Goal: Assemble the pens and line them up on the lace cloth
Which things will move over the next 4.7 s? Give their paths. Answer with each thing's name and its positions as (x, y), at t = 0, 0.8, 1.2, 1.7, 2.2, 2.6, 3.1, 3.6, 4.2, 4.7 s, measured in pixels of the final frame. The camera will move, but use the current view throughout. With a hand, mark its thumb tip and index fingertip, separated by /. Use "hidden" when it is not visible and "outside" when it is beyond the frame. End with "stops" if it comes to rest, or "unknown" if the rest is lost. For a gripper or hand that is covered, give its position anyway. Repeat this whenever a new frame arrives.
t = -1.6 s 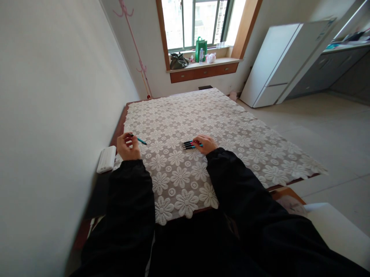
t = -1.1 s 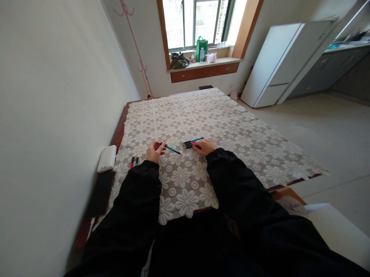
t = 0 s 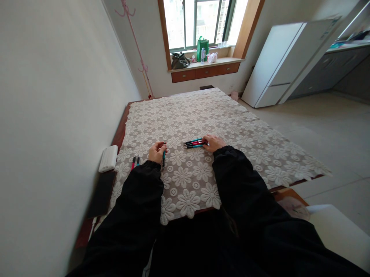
teal pen barrel: (164, 158) (166, 157) (170, 156) (165, 156) (181, 149) (184, 152) stops
black pen grip tip: (164, 148) (165, 147) (166, 146) (165, 147) (173, 147) (176, 152) stops
left hand: (167, 145)/(165, 144) (167, 144)/(164, 143) (168, 145)/(164, 144) (166, 143)/(165, 143) (171, 146)/(168, 145) (177, 154)/(175, 154) (175, 153)/(175, 158) (177, 154)/(176, 156) (178, 156)/(177, 155) (176, 153)/(175, 159)
right hand: (204, 145)/(203, 143) (204, 145)/(202, 144) (204, 145)/(202, 145) (198, 145)/(196, 145) (188, 154)/(186, 151) (190, 151)/(189, 152) (188, 154)/(189, 155) (187, 154)/(188, 155) (187, 154)/(187, 154) (187, 155)/(186, 152)

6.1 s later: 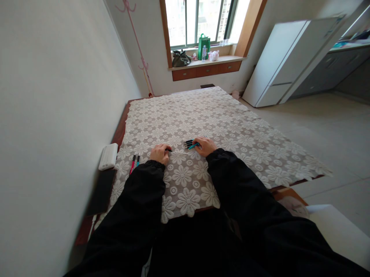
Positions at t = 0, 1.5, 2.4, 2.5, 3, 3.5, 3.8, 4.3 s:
left hand: (167, 152)/(171, 150) (166, 151)/(170, 148) (174, 155)/(174, 155) (174, 155)/(175, 155) (176, 155)/(176, 156) (175, 155)/(175, 156) (169, 151)/(172, 148) (167, 150)/(169, 149)
right hand: (196, 147)/(193, 146) (193, 148)/(191, 147) (194, 148)/(192, 149) (194, 149)/(192, 149) (189, 153)/(189, 152) (194, 149)/(194, 151) (192, 152)/(193, 154) (189, 156)/(190, 155)

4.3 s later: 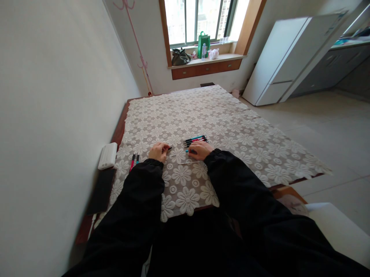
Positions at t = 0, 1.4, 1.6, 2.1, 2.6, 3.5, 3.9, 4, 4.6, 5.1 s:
left hand: (167, 149)/(169, 148) (174, 156)/(174, 155) (175, 156)/(175, 156) (176, 155)/(176, 155) (180, 160)/(179, 159) (178, 158)/(179, 157) (179, 156)/(179, 156) stops
right hand: (189, 155)/(190, 154) (185, 165)/(187, 161) (184, 160)/(185, 160) (191, 148)/(190, 149) (190, 151)/(189, 151) (189, 154)/(188, 152) (188, 154)/(186, 153) (188, 154)/(186, 152) (184, 156)/(184, 151) (185, 155)/(182, 153)

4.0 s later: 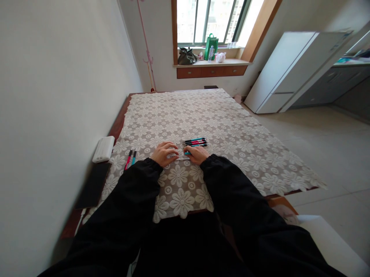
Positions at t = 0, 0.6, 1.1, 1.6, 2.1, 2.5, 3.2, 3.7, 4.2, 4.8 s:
teal pen barrel: (188, 153) (186, 153) (184, 153) (183, 153) (191, 147) (192, 145) (189, 150) (188, 153) stops
left hand: (178, 156)/(178, 155) (178, 154)/(177, 154) (178, 154)/(178, 153) (178, 154)/(178, 153) (171, 152)/(174, 151) (168, 153)/(174, 150) (171, 156)/(173, 154) (172, 156)/(173, 156) (173, 157)/(174, 156) (177, 157)/(177, 157)
right hand: (186, 155)/(184, 152) (182, 157)/(183, 151) (184, 155)/(180, 153) (182, 155)/(179, 153) (190, 143)/(189, 138) (188, 144)/(188, 140) (185, 153)/(183, 151) (183, 156)/(184, 155) (183, 156)/(184, 155) (180, 157)/(182, 156)

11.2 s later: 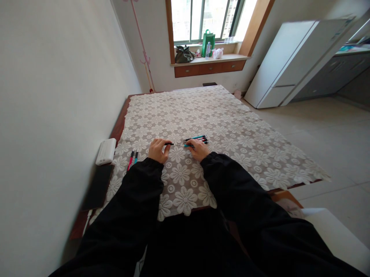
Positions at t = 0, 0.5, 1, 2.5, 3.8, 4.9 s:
black pen grip tip: (169, 144) (171, 145) (170, 145) (174, 149) stops
left hand: (169, 145)/(171, 144) (170, 146)/(173, 144) (170, 146)/(172, 144) (176, 150)/(176, 148) stops

